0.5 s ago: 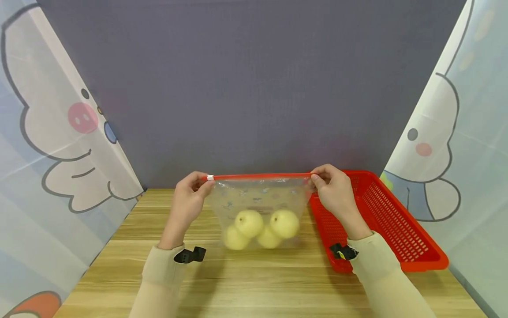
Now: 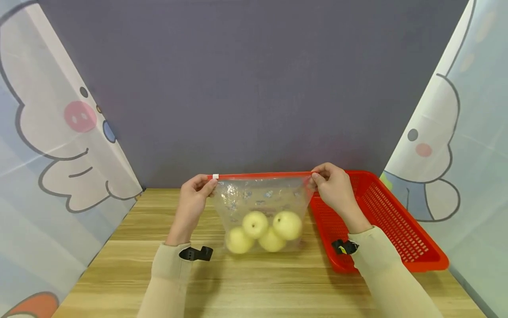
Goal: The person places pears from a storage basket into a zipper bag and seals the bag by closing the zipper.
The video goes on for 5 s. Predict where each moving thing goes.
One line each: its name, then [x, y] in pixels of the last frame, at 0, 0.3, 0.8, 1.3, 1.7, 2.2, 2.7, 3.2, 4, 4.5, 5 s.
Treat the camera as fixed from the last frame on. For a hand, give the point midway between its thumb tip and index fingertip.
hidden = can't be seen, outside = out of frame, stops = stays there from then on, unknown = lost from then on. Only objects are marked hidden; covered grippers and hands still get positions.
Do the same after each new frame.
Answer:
right hand: [314, 176] [314, 177] [308, 179] [288, 183] [254, 185] [227, 185] [215, 185] [212, 187] [217, 186] stops

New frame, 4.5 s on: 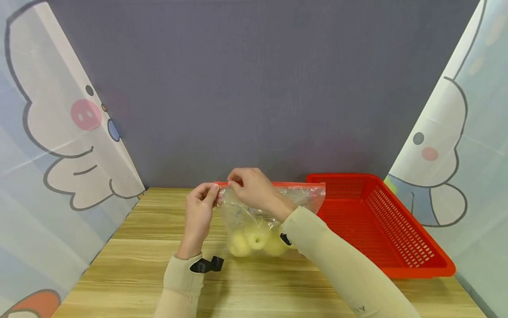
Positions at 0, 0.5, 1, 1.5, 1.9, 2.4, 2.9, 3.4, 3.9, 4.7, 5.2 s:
right hand: [225, 186] [223, 188] [227, 187] [232, 187] [237, 186] [242, 186] [248, 185] [251, 186] [253, 186] [264, 186] [268, 187]

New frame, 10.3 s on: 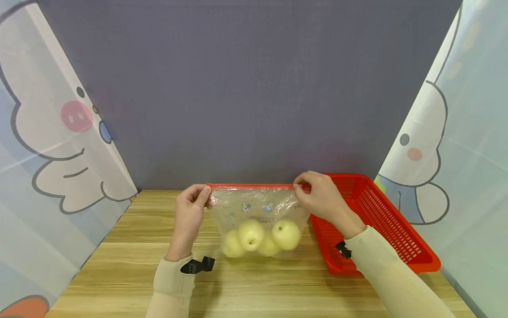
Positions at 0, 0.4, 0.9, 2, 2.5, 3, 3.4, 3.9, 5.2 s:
right hand: [296, 190] [298, 190] [301, 190] [306, 189] [308, 189] [308, 190] [303, 194] [302, 186] [301, 204]

